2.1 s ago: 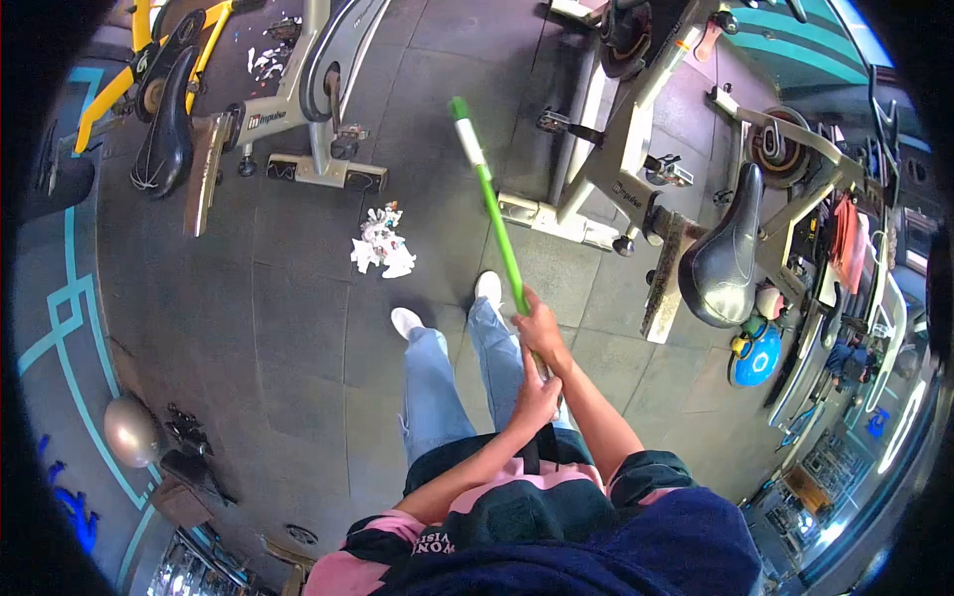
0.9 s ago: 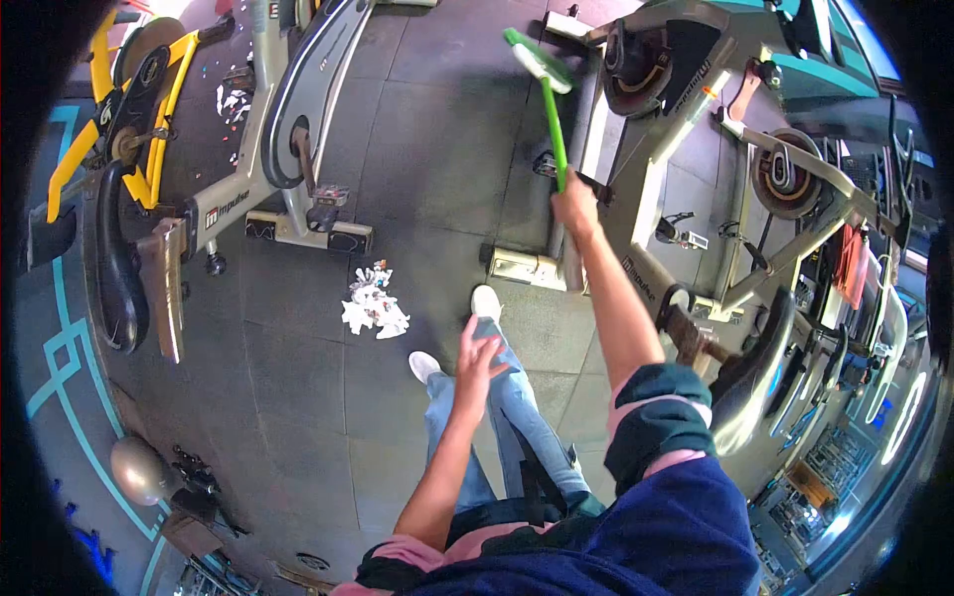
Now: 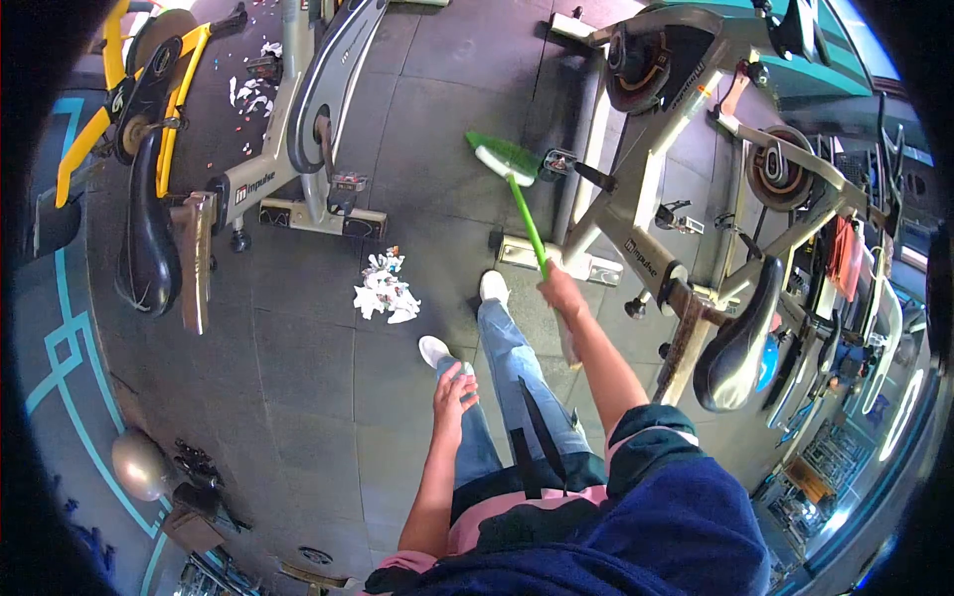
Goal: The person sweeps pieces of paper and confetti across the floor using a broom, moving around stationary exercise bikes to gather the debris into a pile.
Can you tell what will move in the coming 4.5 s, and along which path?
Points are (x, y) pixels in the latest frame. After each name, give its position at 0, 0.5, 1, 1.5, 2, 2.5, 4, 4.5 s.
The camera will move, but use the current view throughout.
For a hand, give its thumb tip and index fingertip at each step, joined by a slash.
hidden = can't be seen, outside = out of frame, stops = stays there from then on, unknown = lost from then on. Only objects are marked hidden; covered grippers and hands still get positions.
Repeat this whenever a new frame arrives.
green broom: (526, 221) (535, 302) (453, 330) (596, 427) (487, 380) (514, 406) (451, 432) (348, 426)
pile of paper scraps and confetti: (385, 289) (385, 289) (385, 289) (385, 289) (385, 289) (385, 289) (385, 289) (350, 312)
left hand: (462, 377)/(461, 366) (421, 426)/(421, 411) (429, 431)/(430, 417) (453, 465)/(454, 450) (470, 472)/(469, 459) (511, 487)/(510, 475) (458, 522)/(443, 488) (366, 525)/(350, 491)
right hand: (542, 282)/(546, 264) (556, 383)/(564, 351) (486, 395)/(487, 363) (591, 471)/(596, 458) (507, 434)/(510, 416) (513, 445)/(519, 425) (441, 458)/(448, 448) (356, 452)/(361, 440)

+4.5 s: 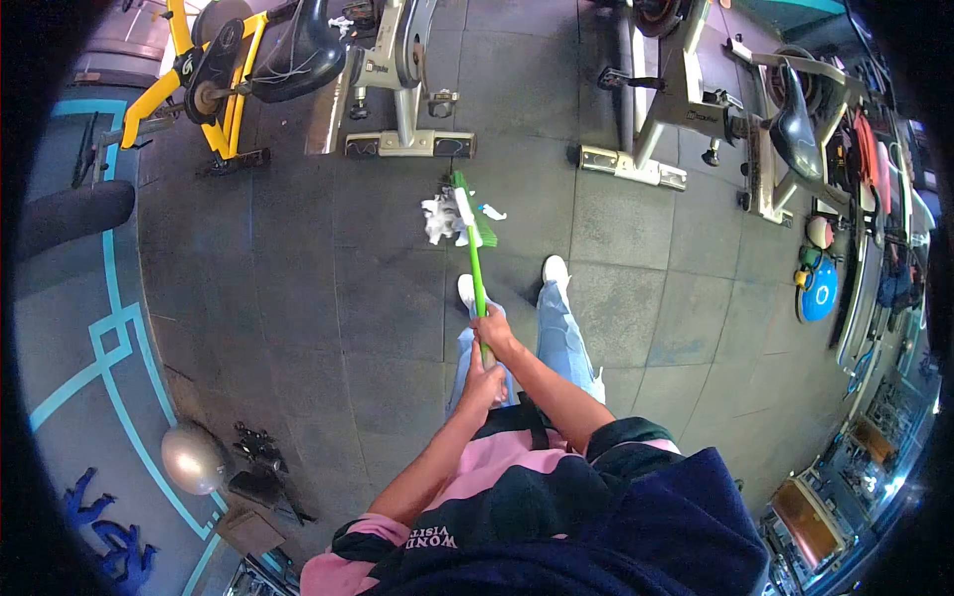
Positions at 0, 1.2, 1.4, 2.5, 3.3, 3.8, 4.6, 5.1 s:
green broom: (475, 268) (521, 261) (492, 268) (397, 280) (407, 296) (461, 292) (453, 263) (374, 282)
pile of paper scraps and confetti: (447, 218) (429, 219) (429, 219) (369, 221) (369, 222) (373, 219) (373, 219) (347, 218)
left hand: (504, 374)/(480, 339) (534, 372)/(516, 337) (499, 353)/(488, 326) (414, 380)/(396, 347) (417, 403)/(409, 370) (454, 394)/(449, 363) (441, 361)/(441, 331) (386, 397)/(373, 362)
right hand: (475, 320)/(478, 312) (513, 318)/(525, 303) (486, 309)/(496, 302) (400, 329)/(409, 312) (411, 350)/(423, 338) (453, 341)/(467, 331) (446, 309)/(460, 300) (379, 341)/(394, 319)

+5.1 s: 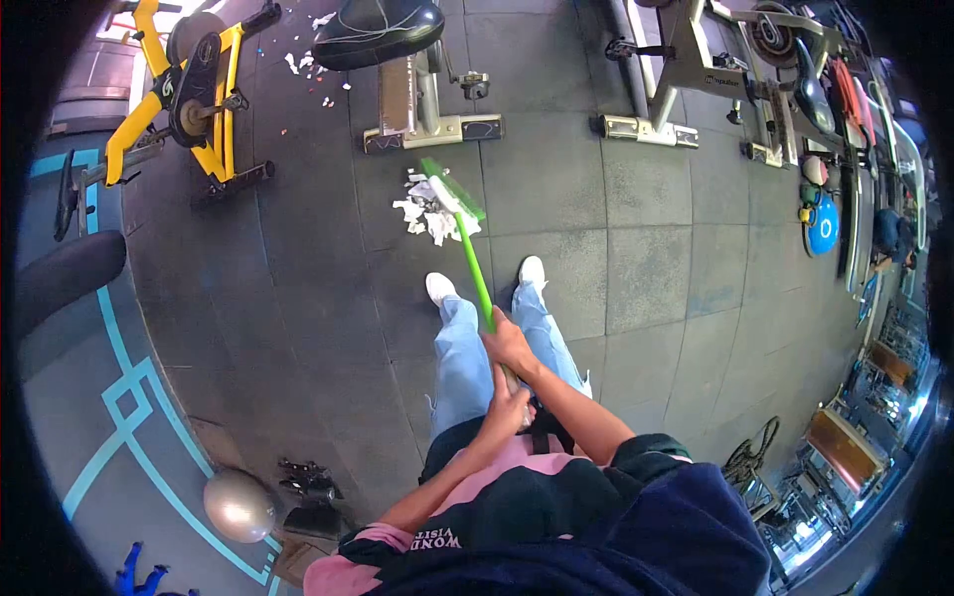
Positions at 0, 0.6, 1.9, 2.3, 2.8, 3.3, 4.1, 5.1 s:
green broom: (475, 271) (439, 280) (472, 256) (389, 267) (445, 252) (407, 261) (366, 275) (350, 272)
pile of paper scraps and confetti: (428, 207) (412, 205) (387, 214) (366, 223) (370, 213) (367, 208) (340, 215) (321, 224)
left hand: (526, 390)/(495, 357) (462, 384)/(442, 349) (477, 365)/(464, 329) (415, 369)/(401, 338) (451, 353)/(442, 323) (464, 376)/(434, 342) (383, 379)/(370, 345) (375, 389)/(362, 353)
right hand: (488, 334)/(496, 308) (438, 331)/(441, 325) (470, 303)/(481, 295) (402, 310)/(412, 298) (445, 302)/(457, 292) (428, 322)/(436, 301) (375, 325)/(385, 311) (366, 330)/(380, 304)

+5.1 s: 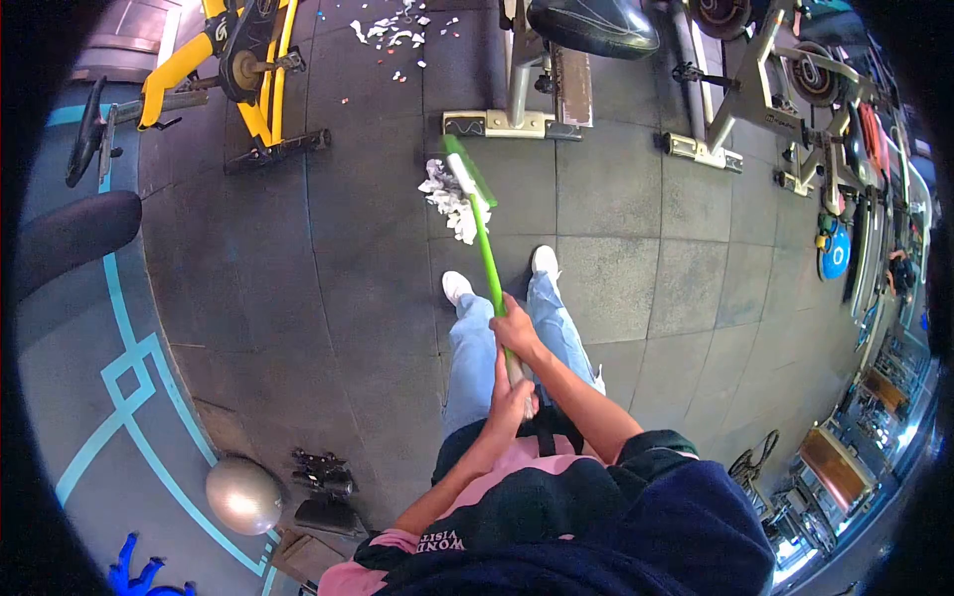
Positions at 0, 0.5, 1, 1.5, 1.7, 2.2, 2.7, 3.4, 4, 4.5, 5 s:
green broom: (487, 256) (468, 274) (478, 287) (463, 274) (477, 274) (476, 285) (407, 275) (343, 293) (393, 264) (290, 281) (382, 249)
pile of paper scraps and confetti: (452, 200) (436, 204) (419, 208) (427, 203) (428, 204) (428, 204) (371, 206) (325, 209) (308, 207) (273, 208) (278, 202)
left hand: (529, 382)/(503, 345) (481, 378)/(466, 343) (490, 429)/(470, 384) (483, 376)/(464, 343) (518, 410)/(493, 370) (477, 395)/(462, 356) (431, 416)/(406, 370) (371, 398)/(358, 364) (391, 366)/(391, 336) (317, 373)/(308, 342) (376, 361)/(376, 329)
right hand: (493, 320)/(504, 293) (461, 322)/(466, 309) (470, 358)/(478, 338) (459, 321)/(463, 311) (484, 343)/(488, 327) (462, 331)/(468, 326) (409, 344)/(416, 325) (359, 341)/(368, 327) (403, 311)/(421, 295) (314, 321)/(324, 307) (392, 304)/(407, 288)

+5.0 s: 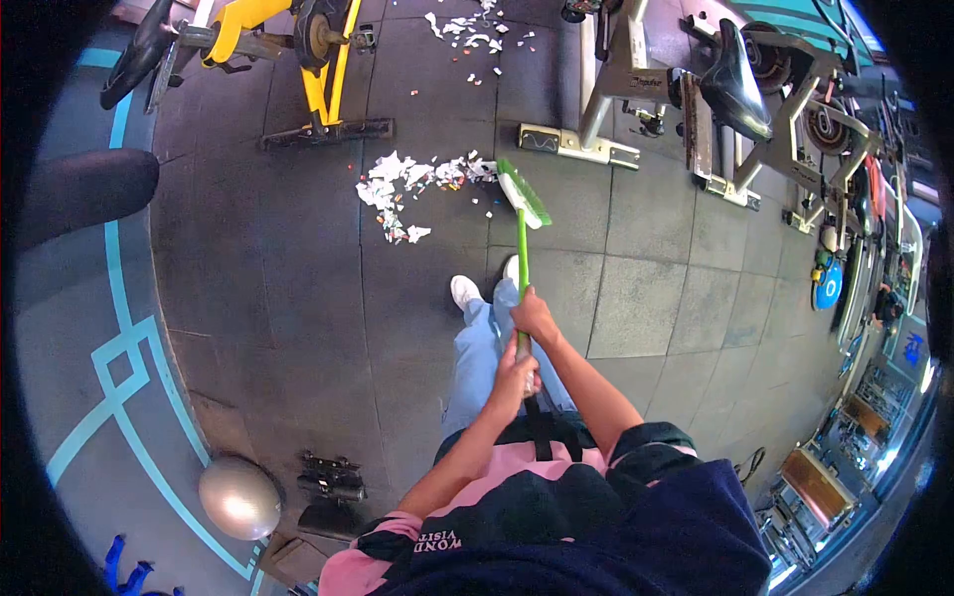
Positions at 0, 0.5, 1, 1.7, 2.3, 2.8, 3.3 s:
green broom: (522, 253) (461, 262) (506, 262) (489, 262) (482, 274) (603, 311) (748, 305)
pile of paper scraps and confetti: (405, 183) (426, 186) (404, 187) stops
left hand: (534, 364)/(518, 332) (531, 369)/(502, 338) (505, 375)/(506, 352) (495, 372)/(498, 356) (509, 371)/(521, 387) (636, 418)/(636, 429) (763, 381)/(759, 388)
right hand: (514, 309)/(526, 294) (475, 315)/(479, 299) (527, 333)/(529, 300) (520, 338)/(518, 301) (492, 331)/(492, 306) (579, 347)/(581, 343) (720, 331)/(717, 326)

